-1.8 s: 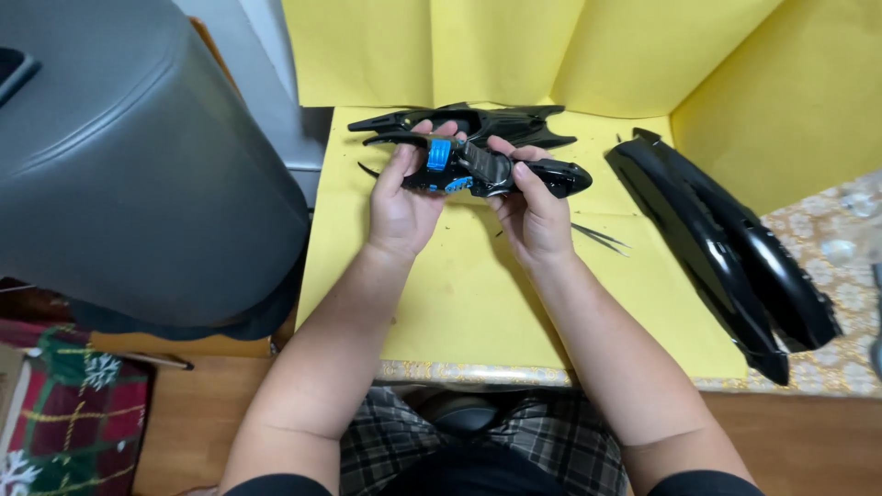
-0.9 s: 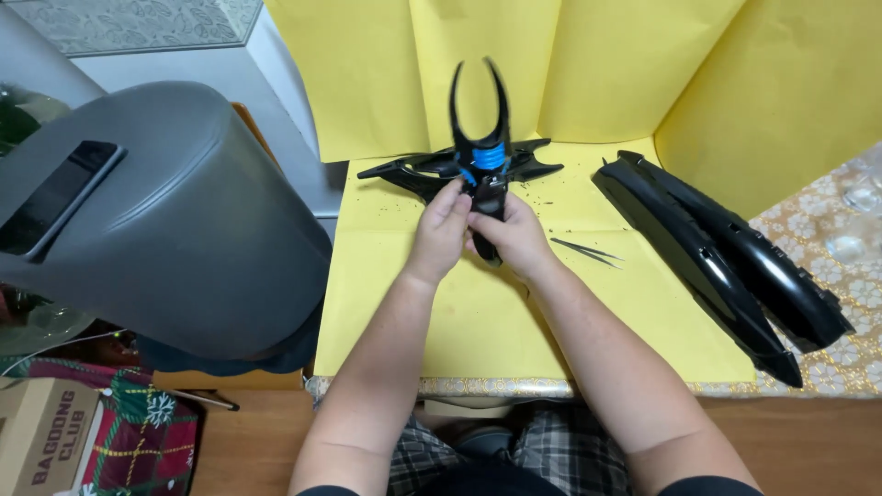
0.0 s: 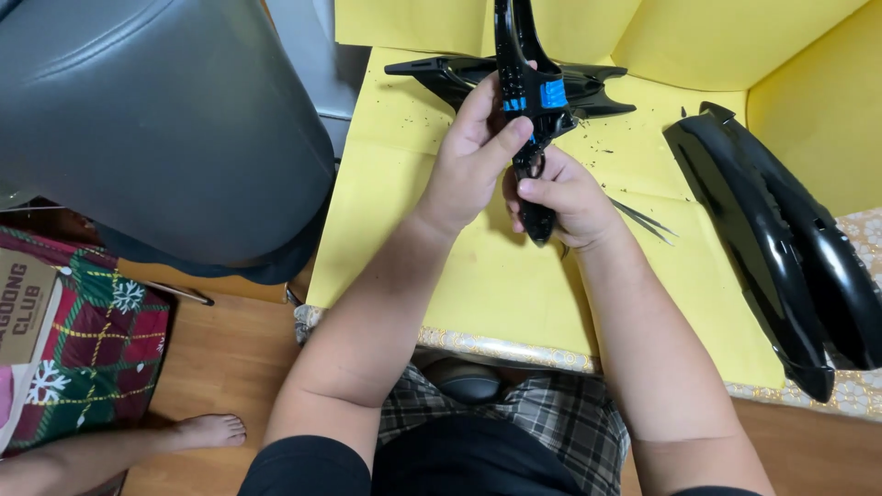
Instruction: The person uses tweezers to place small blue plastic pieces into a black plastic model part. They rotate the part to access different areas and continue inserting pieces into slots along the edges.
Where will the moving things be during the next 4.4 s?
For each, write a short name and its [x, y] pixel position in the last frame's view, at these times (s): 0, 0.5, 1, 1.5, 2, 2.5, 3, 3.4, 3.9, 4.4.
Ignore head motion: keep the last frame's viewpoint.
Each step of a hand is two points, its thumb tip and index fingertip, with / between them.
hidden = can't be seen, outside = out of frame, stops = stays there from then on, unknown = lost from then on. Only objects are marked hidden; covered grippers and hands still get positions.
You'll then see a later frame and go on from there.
black forked model part with blue patches: [531, 113] [528, 112] [523, 112] [516, 119] [518, 121] [487, 102] [514, 135] [543, 171] [557, 164] [567, 189]
silver metal scalpel: [567, 216] [567, 216] [567, 216] [567, 216] [567, 216] [567, 216] [558, 208] [632, 175] [711, 115] [664, 141]
left hand: [527, 119]/[527, 66] [526, 128]/[531, 78] [522, 123]/[528, 83] [508, 112]/[517, 80] [471, 85]/[503, 83] [499, 109]/[495, 61] [528, 145]/[531, 100] [553, 200]/[554, 164] [570, 186]/[575, 150] [582, 211]/[586, 169]
right hand: [519, 188]/[524, 177] [500, 188]/[511, 185] [497, 190]/[510, 187] [493, 184]/[514, 179] [491, 191]/[495, 176] [581, 154]/[582, 165] [553, 227]/[569, 225] [637, 196]/[649, 176] [730, 111]/[696, 121] [665, 163]/[663, 149]

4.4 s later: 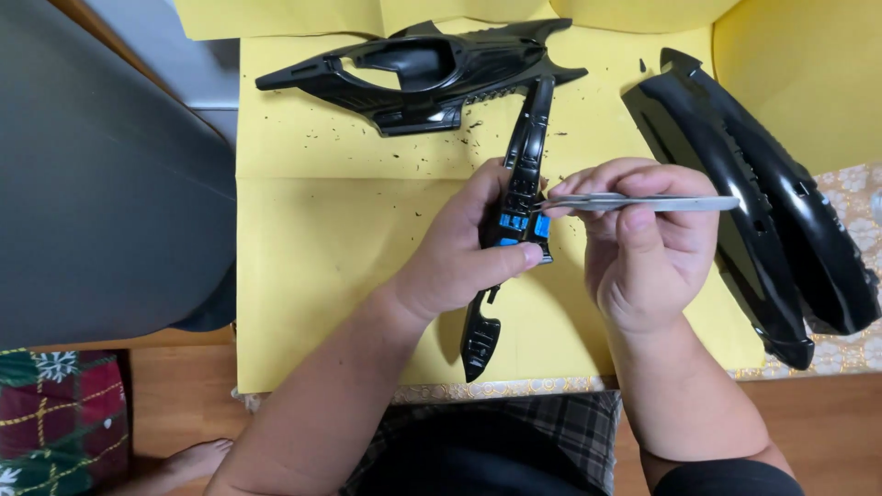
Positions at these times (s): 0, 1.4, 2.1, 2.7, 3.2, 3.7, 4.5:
black forked model part with blue patches: [518, 227] [518, 229] [523, 238] stops
silver metal scalpel: [637, 203] [618, 235] [632, 199] [624, 191] [618, 184] stops
left hand: [540, 252]/[538, 200] [539, 258]/[526, 214] [539, 265]/[527, 228] [539, 265]/[534, 230] [542, 271]/[533, 229] [539, 262]/[527, 225] [540, 262]/[530, 230]
right hand: [637, 212]/[632, 188] [621, 233]/[625, 218] [634, 193]/[630, 183] [625, 187]/[619, 181] [627, 180]/[614, 173] [633, 187]/[620, 173] [626, 182]/[614, 173]

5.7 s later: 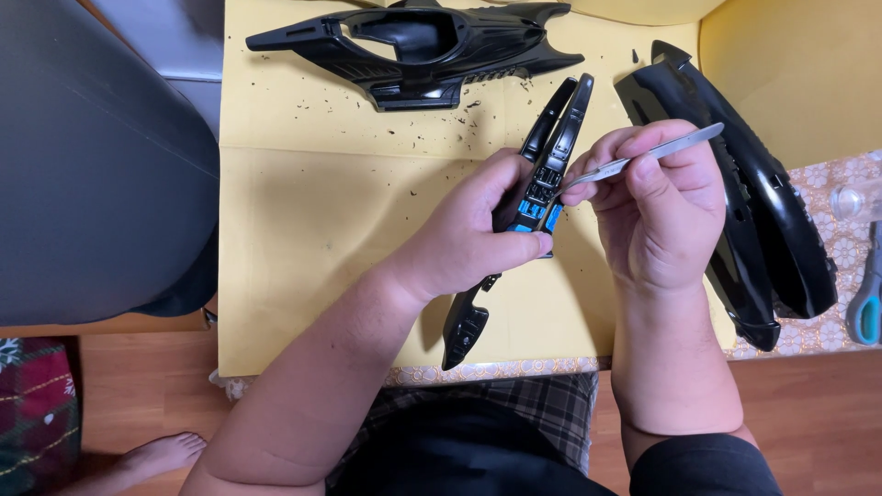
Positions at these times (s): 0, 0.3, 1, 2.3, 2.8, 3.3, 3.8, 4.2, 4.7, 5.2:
silver metal scalpel: [639, 157] [643, 160] [647, 161] [647, 172] [644, 174] [638, 168] [628, 158] [623, 159] [625, 160] [649, 165]
left hand: [549, 241]/[535, 206] [549, 244]/[531, 209] [548, 240]/[536, 205] [542, 237]/[539, 198] [540, 236]/[545, 193] [541, 232]/[537, 196] [544, 236]/[524, 209] [545, 242]/[528, 210] [543, 238]/[528, 208] [537, 241]/[552, 186]
right hand: [637, 162]/[628, 156] [636, 166]/[628, 161] [648, 166]/[636, 153] [645, 178]/[643, 161] [641, 180]/[640, 163] [631, 172]/[627, 159] [623, 157]/[613, 152] [623, 158]/[614, 153] [628, 161]/[612, 154] [654, 172]/[641, 154]

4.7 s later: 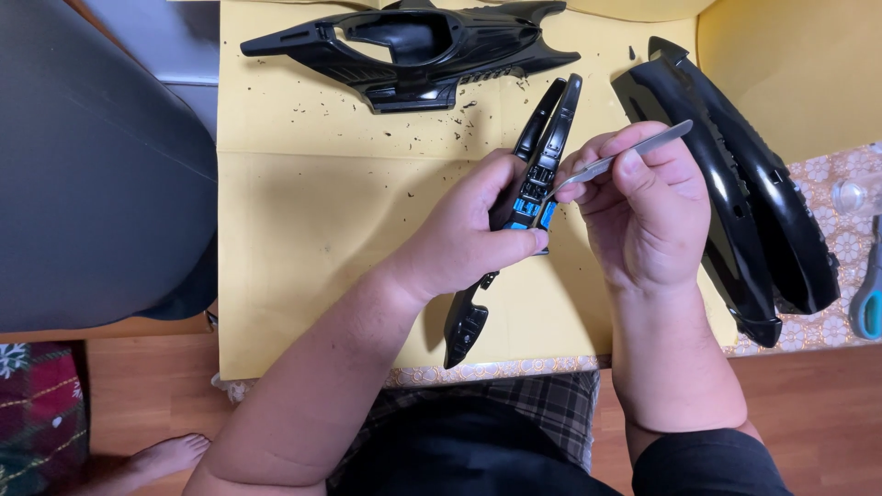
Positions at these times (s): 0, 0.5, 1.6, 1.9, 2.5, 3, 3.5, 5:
silver metal scalpel: [620, 157] [645, 162] [618, 186] [606, 192] [604, 188] [603, 189] [602, 192] [701, 193]
left hand: [540, 236]/[524, 207] [534, 239]/[548, 184] [559, 234]/[546, 197] [554, 238]/[550, 199] [548, 238]/[537, 208] [547, 239]/[541, 208] [546, 239]/[536, 214] [544, 244]/[560, 188]
right hand: [623, 158]/[607, 151] [649, 168]/[636, 151] [577, 196]/[583, 170] [563, 204]/[575, 181] [557, 199]/[572, 185] [555, 199]/[571, 187] [561, 197]/[570, 189] [828, 143]/[710, 169]

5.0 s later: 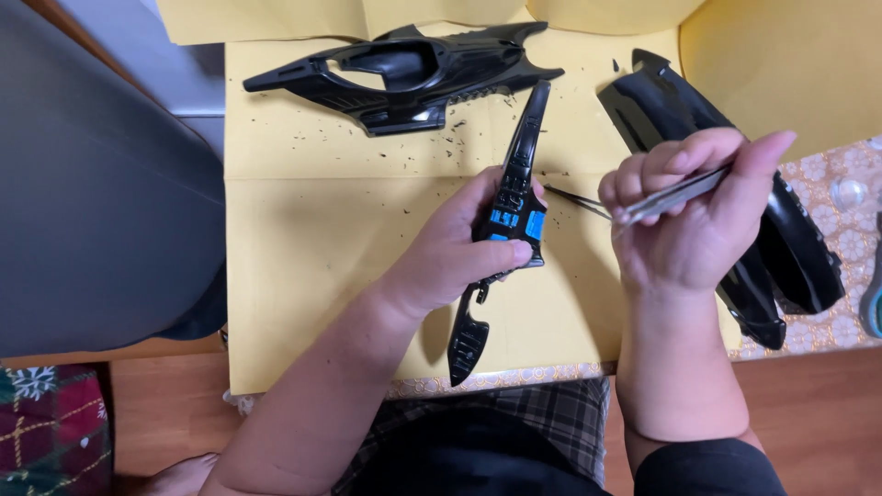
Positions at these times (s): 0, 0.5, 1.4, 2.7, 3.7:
silver metal scalpel: [671, 197] [603, 216] [595, 240] [598, 236] [575, 257]
left hand: [527, 252]/[540, 198] [520, 253]/[532, 182] [516, 251]/[539, 197] [514, 251]/[539, 207] [509, 251]/[536, 205]
right hand: [785, 144]/[677, 174] [609, 233]/[606, 208] [590, 255]/[594, 238] [594, 248]/[598, 231] [567, 264]/[571, 260]

